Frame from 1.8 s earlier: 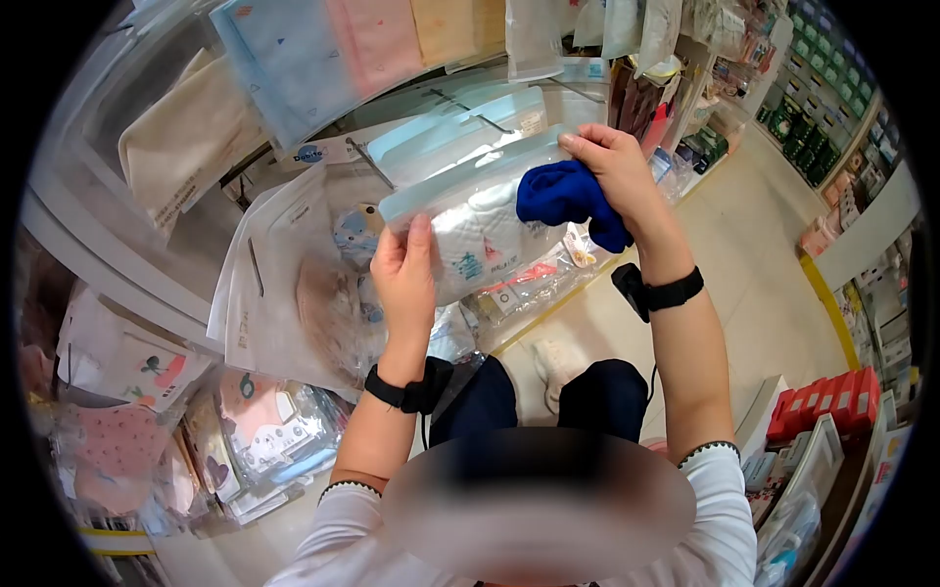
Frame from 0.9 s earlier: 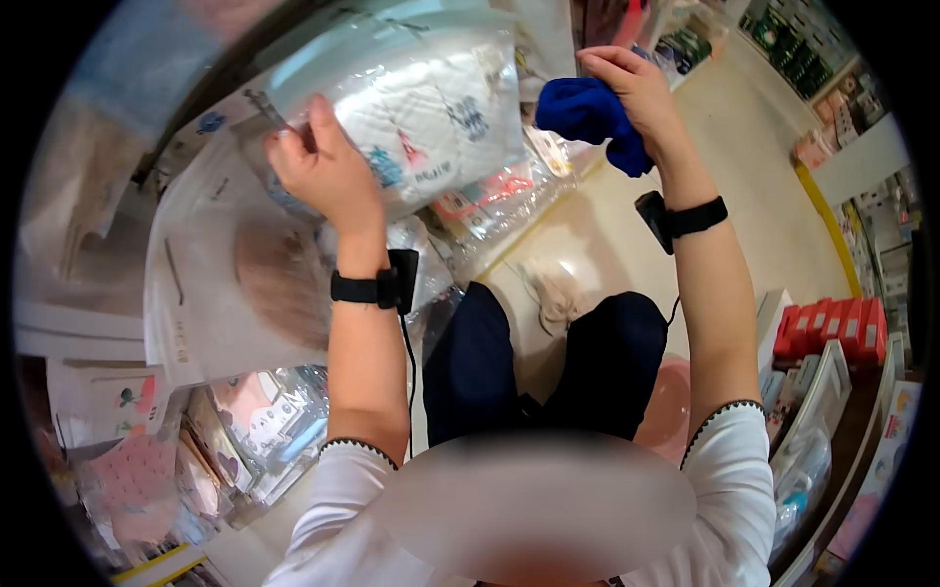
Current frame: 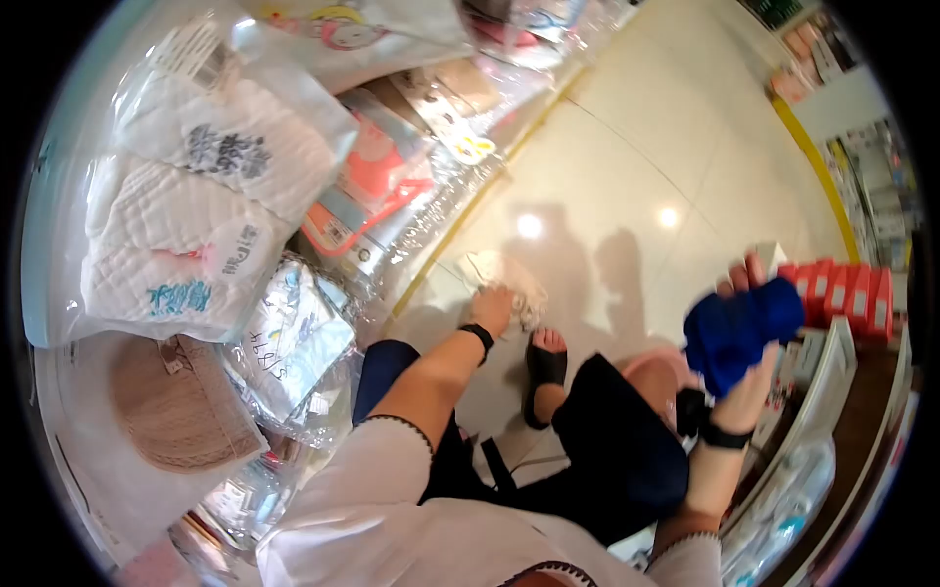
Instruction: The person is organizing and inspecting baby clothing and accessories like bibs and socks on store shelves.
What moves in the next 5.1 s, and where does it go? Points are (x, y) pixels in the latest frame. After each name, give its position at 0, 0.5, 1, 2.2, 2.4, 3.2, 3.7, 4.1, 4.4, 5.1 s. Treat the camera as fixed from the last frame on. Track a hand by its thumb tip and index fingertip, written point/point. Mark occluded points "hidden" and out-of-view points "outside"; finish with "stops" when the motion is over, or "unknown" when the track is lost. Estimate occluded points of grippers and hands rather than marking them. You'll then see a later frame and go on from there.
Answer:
blue cloth: (737, 330) (725, 359) (767, 424) (320, 570) (263, 562) (290, 558) (382, 478) (405, 384) (400, 345) (561, 234)
white quilted cloth pack with teal print and blue header: (191, 198) (191, 198) (191, 198) (191, 198) (191, 198) (191, 198) (191, 198) (191, 198) (191, 198) (169, 232)
cream knit baby hat: (505, 286) (487, 307) (405, 400) (227, 497) (209, 483) (153, 425) (130, 405) stops
left hand: (503, 305)/(504, 299) (552, 288)/(547, 279) (315, 297)/(372, 305) (163, 560)/(114, 484) (147, 543)/(108, 468) (52, 443)/(49, 427) unknown
right hand: (759, 268)/(743, 253) (747, 286)/(733, 287) (813, 330)/(795, 320) (193, 525)/(196, 467) (136, 506)/(158, 474) (188, 514)/(183, 483) (256, 407)/(253, 373) (333, 316)/(331, 301) (374, 228)/(358, 235) (547, 223)/(532, 200)

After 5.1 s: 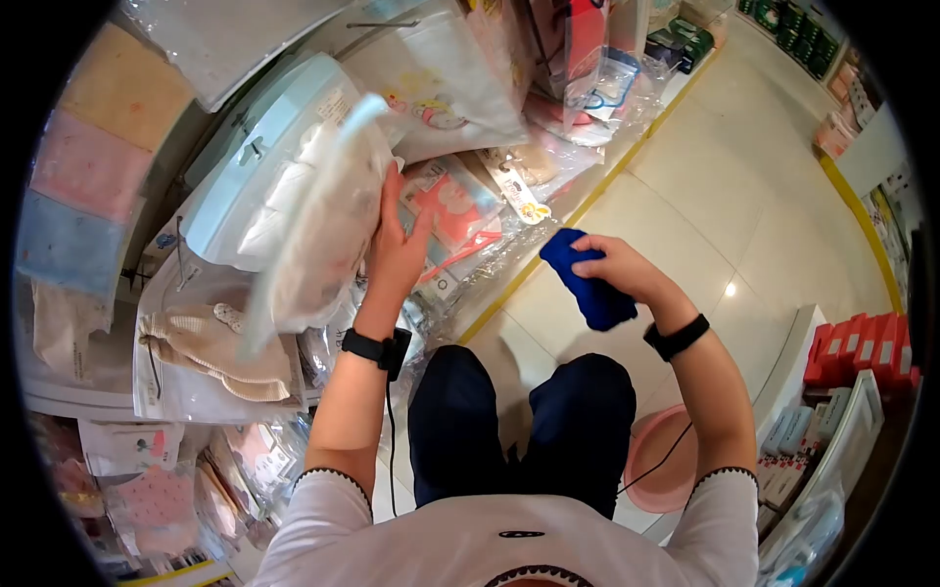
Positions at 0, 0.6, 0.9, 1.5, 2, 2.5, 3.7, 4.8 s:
blue cloth: (587, 279) (457, 209) (478, 205) (552, 266) (476, 298) (517, 331) (352, 259) (557, 276)
white quilted cloth pack with teal print and blue header: (323, 227) (399, 306) (390, 310) (342, 324) (370, 333) (394, 312) (294, 223) (324, 209)
left hand: (430, 210)/(392, 169) (469, 266)/(451, 239) (463, 265)/(445, 235) (406, 242)/(407, 241) (428, 310)/(422, 293) (387, 389)/(383, 397) (200, 218)/(222, 217) (470, 300)/(470, 284)
right hand: (576, 269)/(569, 252) (434, 221)/(422, 210) (440, 205)/(436, 192) (540, 238)/(543, 235) (417, 325)/(380, 293) (479, 276)/(484, 274) (315, 200)/(301, 167) (563, 227)/(542, 225)

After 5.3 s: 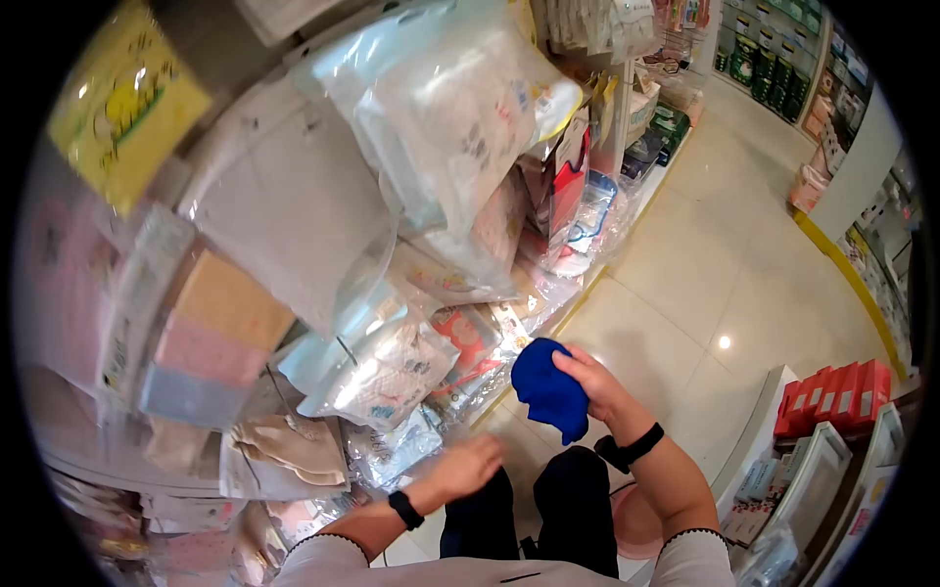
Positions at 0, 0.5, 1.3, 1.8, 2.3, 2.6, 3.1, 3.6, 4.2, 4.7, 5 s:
blue cloth: (548, 387) (621, 424) (748, 395) (479, 33) (508, 177) (530, 235) (504, 312) (642, 311) (545, 307) (542, 315) (567, 335)
white cloth pack with red-blue print and blue header: (470, 125) (470, 125) (489, 94) (514, 104) (451, 111) (500, 147) (501, 75) (433, 46) stops
flat frosted white package: (286, 198) (286, 198) (286, 198) (286, 198) (286, 198) (286, 198) (286, 198) (286, 198) (321, 179) (327, 202) (343, 182)
left hand: (500, 466)/(504, 453) (531, 327)/(542, 293) (457, 62)/(407, 50) (435, 83)/(428, 74) (445, 68)/(415, 72) (451, 100)/(420, 104) (429, 102)/(398, 79) (271, 218)/(284, 186) (266, 171)/(255, 151) (262, 163)/(271, 149) (234, 169)/(242, 158)
right hand: (557, 352)/(543, 349) (647, 380)/(620, 383) (779, 293)/(727, 314) (454, 37)/(480, 20) (513, 136)/(520, 153) (554, 179)/(520, 185) (505, 262)/(484, 301) (648, 262)/(629, 279) (525, 244)/(514, 248) (515, 243)/(508, 258) (544, 261)/(538, 278)

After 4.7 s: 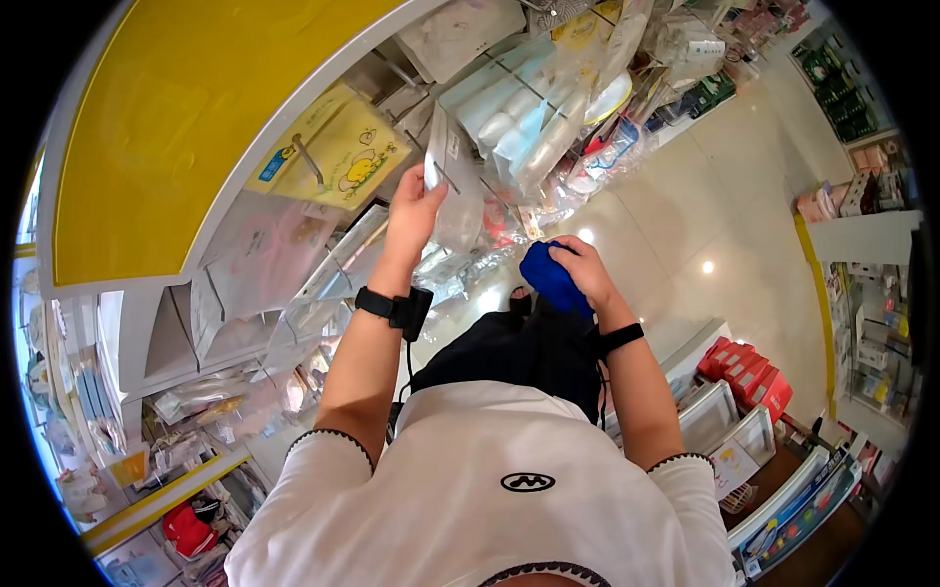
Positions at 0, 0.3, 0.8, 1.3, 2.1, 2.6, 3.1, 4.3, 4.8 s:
blue cloth: (554, 277) (561, 285) (564, 339) (557, 388) (511, 437) (503, 413) (493, 395) (587, 367) (517, 315)
flat frosted white package: (454, 179) (480, 196) (556, 318) (509, 327) (139, 376) (127, 344) (123, 351) hidden hidden
left hand: (441, 186)/(438, 167) (461, 228)/(460, 218) (519, 341)/(522, 332) (454, 351)/(465, 328) (125, 495)/(108, 468) (120, 420)/(122, 415) (102, 380)/(94, 378) (397, 170)/(373, 150) (434, 142)/(424, 146)
right hand: (552, 248)/(547, 247) (561, 256)/(557, 256) (554, 312)/(552, 301) (558, 370)/(557, 335) (509, 423)/(478, 386) (501, 393)/(479, 368) (500, 361)/(481, 358) (602, 358)/(596, 341) (526, 306)/(521, 284)

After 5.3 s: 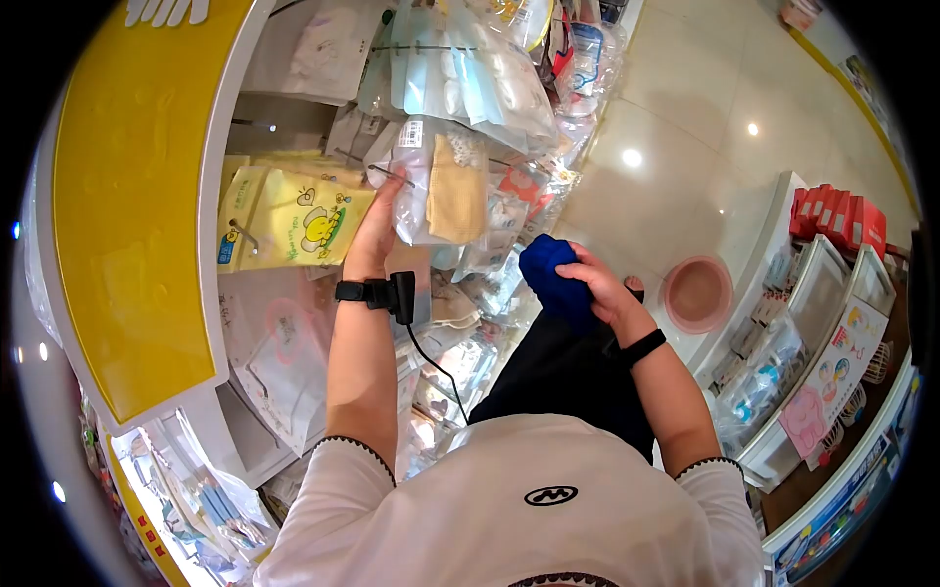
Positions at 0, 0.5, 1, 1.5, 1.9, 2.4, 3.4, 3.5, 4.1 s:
blue cloth: (557, 280) (554, 274) (556, 278) (629, 249) (680, 305) (683, 320) (646, 310) (644, 310) (637, 300)
clear package with yellow baby hat: (444, 183) (461, 199) (487, 225) (638, 252) (662, 286) (609, 282) (500, 209) (506, 212) (475, 193)
left hand: (402, 169)/(411, 165) (430, 187)/(440, 189) (471, 224)/(469, 221) (607, 248)/(627, 244) (662, 308)/(667, 294) (584, 236)/(586, 228) (466, 201)/(459, 193) (464, 198)/(456, 190) (442, 179)/(438, 175)
right hand: (559, 270)/(546, 247) (554, 261)/(542, 239) (556, 266)/(546, 250) (628, 249)/(639, 226) (679, 235)/(657, 233) (665, 254)/(630, 248) (658, 276)/(633, 277) (656, 277)/(631, 278) (649, 270)/(626, 270)

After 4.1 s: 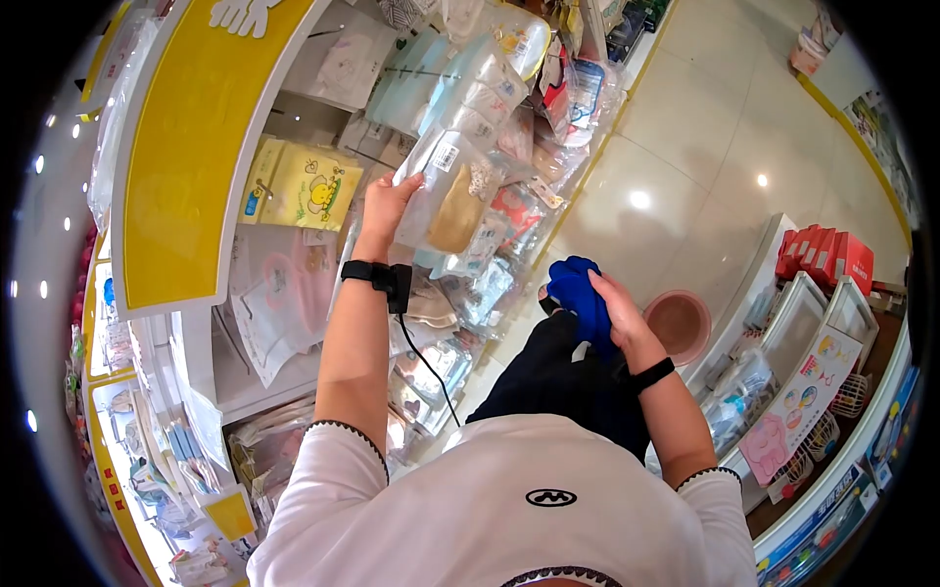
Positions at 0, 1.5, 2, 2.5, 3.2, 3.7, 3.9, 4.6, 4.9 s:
blue cloth: (580, 299) (560, 296) (527, 267) (625, 345) (648, 339) (636, 324) (601, 287) (436, 217) (431, 195)
clear package with yellow baby hat: (449, 195) (577, 247) (577, 247) (577, 247) (590, 240) (602, 210) (578, 187) (413, 189) (407, 182)
left hand: (420, 178)/(419, 176) (389, 185)/(389, 188) (504, 248)/(504, 239) (578, 272)/(579, 267) (587, 262)/(588, 260) (594, 222)/(590, 220) (563, 209)/(560, 206) (392, 195)/(398, 196) (399, 182)/(403, 183)
right hand: (591, 271)/(574, 273) (569, 267)/(551, 264) (527, 245)/(522, 249) (635, 329)/(628, 340) (662, 329)/(654, 331) (639, 311)/(638, 311) (606, 275)/(603, 250) (421, 199)/(410, 166) (412, 169)/(421, 161)

